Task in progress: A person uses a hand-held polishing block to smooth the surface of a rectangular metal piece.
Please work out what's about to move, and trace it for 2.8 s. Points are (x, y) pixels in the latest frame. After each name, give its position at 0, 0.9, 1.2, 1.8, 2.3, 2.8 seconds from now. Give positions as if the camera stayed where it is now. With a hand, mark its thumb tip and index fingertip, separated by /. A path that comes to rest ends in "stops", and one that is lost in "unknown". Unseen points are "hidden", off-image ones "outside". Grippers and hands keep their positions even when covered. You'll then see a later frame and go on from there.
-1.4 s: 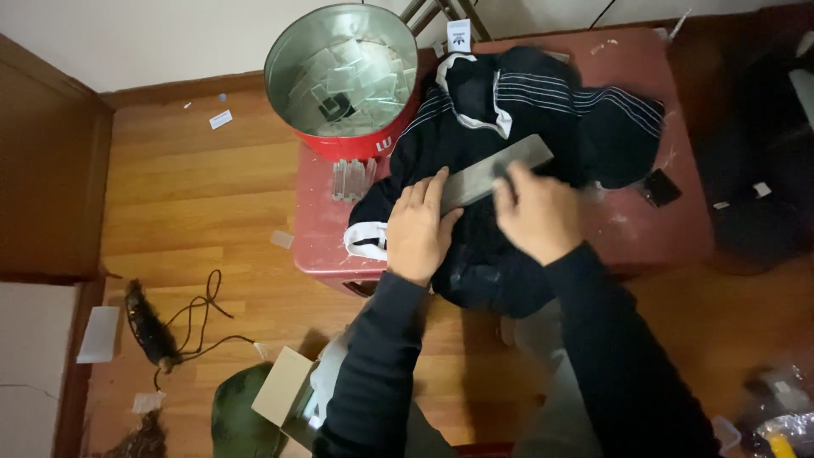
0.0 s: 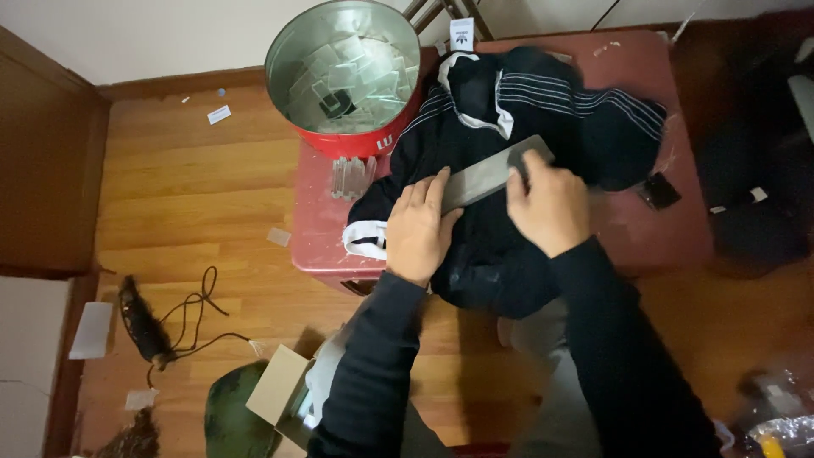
small dark flat piece: (518, 165) (519, 168) (508, 177) (491, 186) (522, 162) (497, 179)
right hand: (509, 177)/(522, 165) (509, 183)/(520, 171) (496, 191)/(509, 176) (487, 198)/(495, 186) (514, 176)/(526, 164) (490, 193)/(501, 177)

